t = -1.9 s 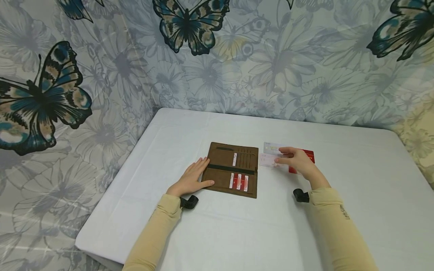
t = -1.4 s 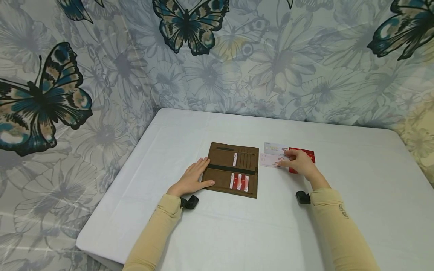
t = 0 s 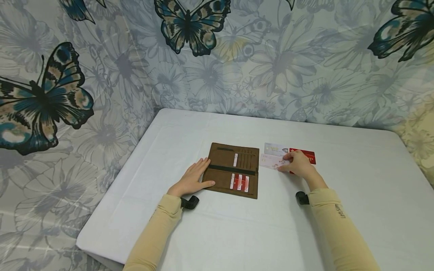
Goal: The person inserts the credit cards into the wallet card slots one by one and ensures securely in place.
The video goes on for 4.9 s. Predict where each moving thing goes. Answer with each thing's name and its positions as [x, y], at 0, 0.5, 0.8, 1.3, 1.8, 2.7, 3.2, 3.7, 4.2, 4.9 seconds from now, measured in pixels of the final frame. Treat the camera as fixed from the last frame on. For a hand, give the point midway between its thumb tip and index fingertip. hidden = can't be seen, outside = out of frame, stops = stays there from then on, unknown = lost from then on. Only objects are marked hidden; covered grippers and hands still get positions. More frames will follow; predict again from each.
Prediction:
pale pink card: [273, 162] [272, 162] [272, 163] [273, 163] [273, 163] [273, 163] [272, 162] [268, 157] [255, 157] [253, 155]
right hand: [288, 165] [288, 166] [288, 166] [287, 167] [288, 168] [289, 165] [288, 161] [283, 154] [271, 156] [268, 153]

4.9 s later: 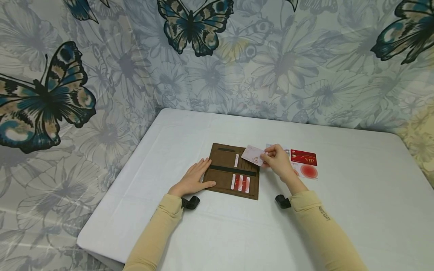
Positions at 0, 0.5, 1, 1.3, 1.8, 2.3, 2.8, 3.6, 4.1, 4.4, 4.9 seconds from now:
pale pink card: [254, 156] [251, 160] [249, 163] [250, 163] [249, 163] [248, 162] [247, 162] [245, 162] [243, 161] stops
right hand: [270, 154] [267, 157] [265, 160] [264, 161] [261, 160] [260, 159] [264, 164] [258, 163] [253, 165] [251, 166] [248, 166]

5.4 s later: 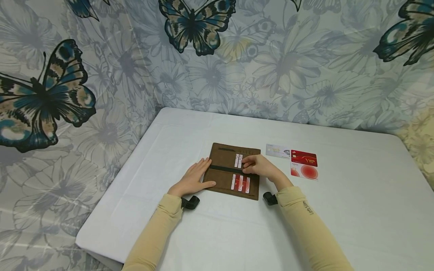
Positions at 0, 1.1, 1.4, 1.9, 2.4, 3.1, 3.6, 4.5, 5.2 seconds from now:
right hand: [248, 167] [248, 168] [249, 169] [261, 170] [287, 166] [317, 167] [320, 170] [320, 175] [326, 168]

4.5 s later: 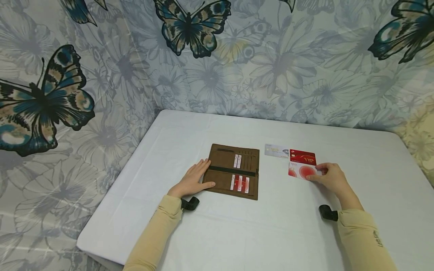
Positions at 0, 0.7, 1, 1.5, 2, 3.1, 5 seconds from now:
white card with red circles: [302, 171] [306, 168] [304, 166] [295, 155] [271, 155] [254, 159] [251, 163]
right hand: [318, 174] [324, 167] [323, 164] [314, 154] [287, 152] [270, 158] [264, 161]

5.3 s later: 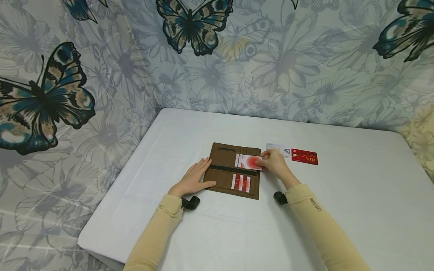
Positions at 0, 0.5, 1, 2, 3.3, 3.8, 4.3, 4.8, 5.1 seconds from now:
white card with red circles: [252, 163] [251, 162] [251, 162] [248, 161] [245, 160] stops
right hand: [265, 160] [268, 164] [268, 167] [261, 164] [255, 166] [254, 167] [253, 168] stops

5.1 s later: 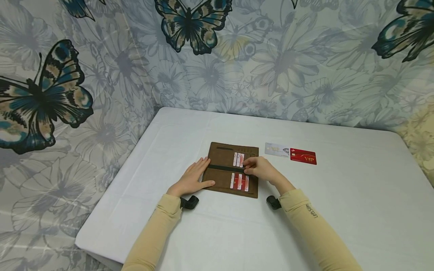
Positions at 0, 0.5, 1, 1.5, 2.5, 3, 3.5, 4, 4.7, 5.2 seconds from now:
right hand: [250, 169] [249, 169] [249, 170] [253, 171] [290, 164] [296, 155] [295, 148] [292, 146] [291, 149] [291, 151]

